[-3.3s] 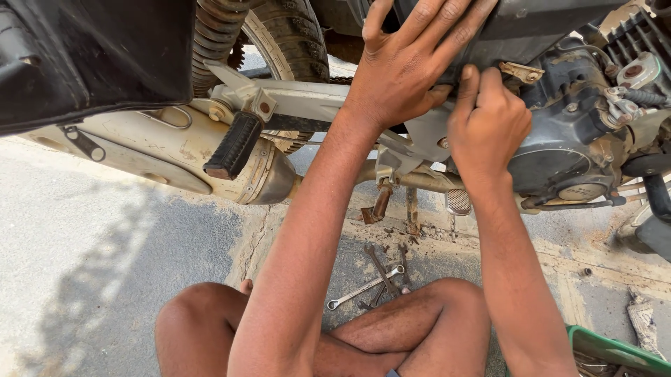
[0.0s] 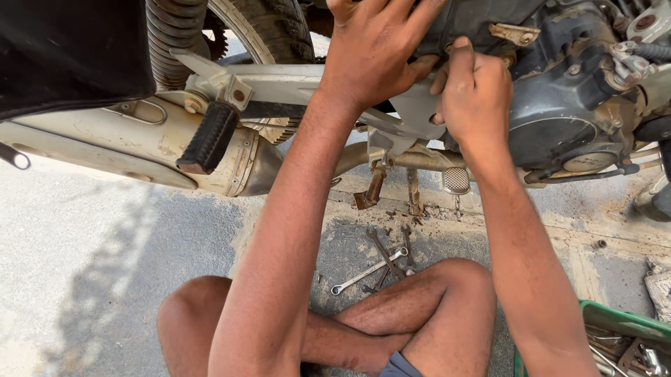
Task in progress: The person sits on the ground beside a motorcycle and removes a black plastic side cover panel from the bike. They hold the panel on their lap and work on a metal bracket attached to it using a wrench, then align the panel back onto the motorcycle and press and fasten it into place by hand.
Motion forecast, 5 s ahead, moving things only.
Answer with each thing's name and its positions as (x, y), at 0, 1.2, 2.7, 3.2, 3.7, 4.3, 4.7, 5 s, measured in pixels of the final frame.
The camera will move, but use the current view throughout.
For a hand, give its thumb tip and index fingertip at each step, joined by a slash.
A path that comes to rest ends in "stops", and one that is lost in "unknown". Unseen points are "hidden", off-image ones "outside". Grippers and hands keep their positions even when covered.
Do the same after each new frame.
right hand: (464, 39)/(441, 88) (449, 48)/(449, 74) (451, 48)/(446, 71) (439, 63)/(452, 75) (443, 53)/(446, 72) (466, 56)/(445, 70) (444, 57)/(456, 71) (442, 53)/(465, 67)

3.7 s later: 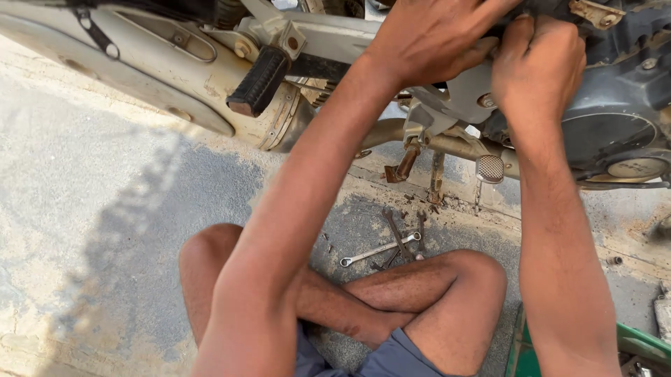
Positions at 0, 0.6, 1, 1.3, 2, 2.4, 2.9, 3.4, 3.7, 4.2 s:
small brass-colored screw: hidden (539, 21) (543, 26) (539, 28) (530, 33) stops
small silver screw: hidden hidden hidden hidden hidden hidden hidden (437, 226) outside hidden
right hand: (527, 25)/(522, 48) (547, 32)/(523, 45) (528, 29)/(534, 47) (528, 23)/(547, 42) (516, 97)/(507, 121) (372, 252)/(373, 256) (380, 254)/(377, 250) (439, 226)/(442, 222) outside outside

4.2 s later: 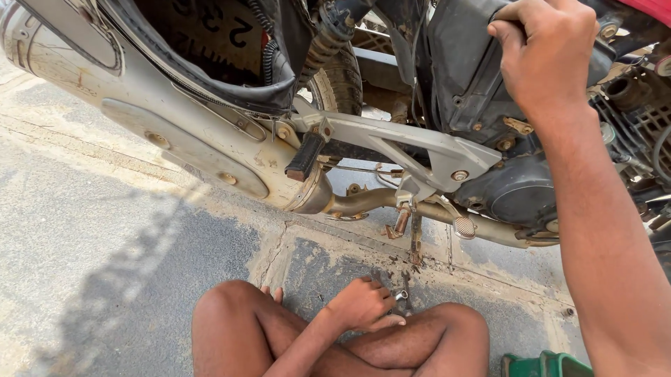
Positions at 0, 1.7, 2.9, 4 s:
left hand: (404, 324)/(380, 307) (403, 334)/(385, 331) (501, 67)/outside (490, 57)/outside
right hand: (506, 32)/(503, 26) (513, 13)/(509, 15) (528, 19)/(512, 11) (524, 18)/(517, 16)

